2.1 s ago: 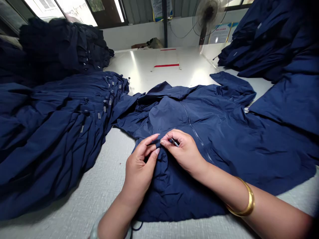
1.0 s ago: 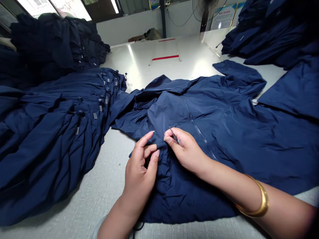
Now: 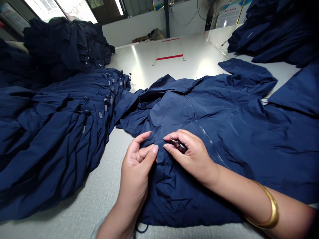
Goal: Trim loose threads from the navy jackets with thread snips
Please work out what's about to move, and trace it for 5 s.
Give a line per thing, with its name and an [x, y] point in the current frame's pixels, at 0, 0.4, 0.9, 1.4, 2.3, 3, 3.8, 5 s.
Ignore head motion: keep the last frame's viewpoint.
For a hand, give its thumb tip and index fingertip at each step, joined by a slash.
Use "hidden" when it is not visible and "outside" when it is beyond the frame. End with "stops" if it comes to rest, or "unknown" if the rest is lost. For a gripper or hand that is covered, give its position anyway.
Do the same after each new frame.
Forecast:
thread snips: [178, 145] [172, 152] [179, 141] [184, 136] [172, 144] [172, 144] [174, 139] [172, 143]
left hand: [158, 146]/[150, 134] [162, 154]/[152, 135] [162, 148]/[154, 134] [157, 146]/[150, 133] stops
right hand: [166, 146]/[165, 141] [172, 150]/[167, 149] [168, 141]/[170, 147] [171, 136]/[171, 141] [167, 145]/[163, 139] [168, 145]/[165, 141] [170, 140]/[166, 136] [169, 144]/[167, 142]

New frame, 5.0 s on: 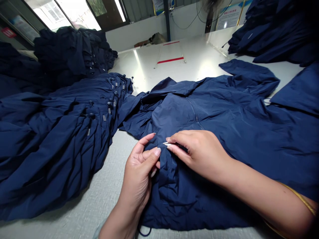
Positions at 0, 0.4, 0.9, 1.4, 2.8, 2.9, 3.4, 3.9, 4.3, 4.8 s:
thread snips: [174, 145] [180, 134] [181, 133] [185, 139] [169, 148] [169, 148] [171, 149] stops
left hand: [161, 149]/[153, 135] [162, 150]/[151, 136] [162, 150]/[150, 142] [164, 150]/[159, 148] [161, 150]/[159, 147] [161, 151]/[158, 149] [160, 153]/[158, 152] stops
right hand: [170, 146]/[168, 144] [166, 139]/[175, 146] [168, 143]/[174, 144] [170, 142]/[171, 141] [163, 153]/[166, 144] [164, 153]/[167, 144] [166, 151]/[171, 147] [166, 152]/[172, 152] stops

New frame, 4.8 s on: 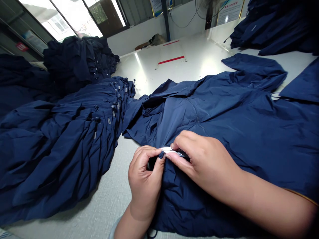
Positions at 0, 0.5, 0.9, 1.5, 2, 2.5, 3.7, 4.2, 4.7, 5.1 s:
navy zip jacket: [222, 139] [222, 140] [223, 138] [222, 139] [221, 140] [222, 140] [219, 134] [223, 132] [208, 131] [173, 131]
thread snips: [174, 152] [175, 152] [179, 147] [175, 151] [174, 150] [170, 149] [181, 145] [170, 142] [158, 140] [188, 158]
left hand: [163, 155]/[162, 155] [163, 155]/[163, 155] [164, 152]/[163, 152] [162, 153]/[160, 150] [164, 153]/[161, 150] [166, 152]/[161, 151] [159, 149]/[158, 135] [180, 175]/[175, 160] [190, 230]/[178, 186] [148, 196]/[149, 172]
right hand: [170, 153]/[176, 153] [171, 152]/[177, 154] [173, 146]/[180, 148] [171, 151]/[178, 151] [169, 152]/[176, 151] [172, 151]/[178, 154] [174, 148]/[176, 141] [172, 144]/[161, 143] [163, 141]/[152, 137] [197, 159]/[184, 156]

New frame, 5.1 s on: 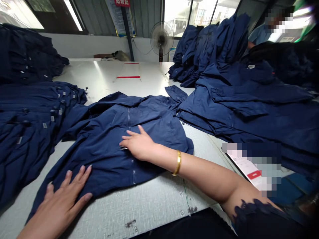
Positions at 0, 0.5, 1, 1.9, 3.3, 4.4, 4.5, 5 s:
navy zip jacket: [125, 136] [119, 141] stops
thread snips: [125, 147] [176, 119] [169, 124] [170, 138] [170, 137] [168, 135] [168, 134] [168, 137]
left hand: [88, 190]/[91, 169] [178, 191]/[177, 165] [210, 187]/[198, 157] [175, 150]/[164, 129] [175, 147]/[162, 129] unknown
right hand: [130, 146]/[122, 147] [174, 120]/[167, 120] [164, 127]/[163, 124] [171, 140]/[171, 141] [170, 138]/[170, 139] [167, 135]/[167, 136] [168, 133]/[167, 133] [168, 138]/[167, 139]

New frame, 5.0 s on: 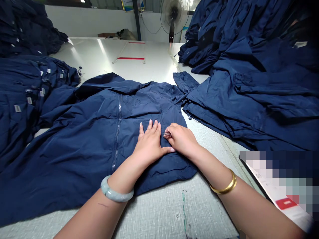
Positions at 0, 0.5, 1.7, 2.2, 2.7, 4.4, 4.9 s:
thread snips: [168, 134] [169, 134] [176, 135] [170, 139] [176, 131] [199, 111] [195, 105]
left hand: [175, 148]/[160, 125] [175, 148]/[161, 125] [175, 157]/[162, 125] unknown
right hand: [168, 136]/[167, 136] [169, 135]/[167, 135] [173, 138]/[171, 139] [168, 142]/[168, 142] [178, 132]/[173, 135] [179, 113]/[172, 110] [184, 104]/[180, 104]

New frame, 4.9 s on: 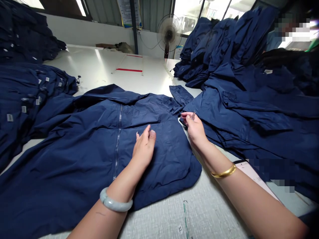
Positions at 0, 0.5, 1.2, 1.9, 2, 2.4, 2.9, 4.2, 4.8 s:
thread snips: [191, 118] [182, 129] [171, 141] [174, 137] [171, 140] [170, 140] [173, 136] [168, 143] [167, 144]
right hand: [182, 117]/[179, 117] [175, 128]/[173, 127] [167, 143]/[167, 145] [168, 140]/[168, 141] [167, 143]/[167, 143] [172, 141]/[167, 143] [168, 137]/[168, 141] [167, 147]/[167, 142] [167, 147]/[167, 144]

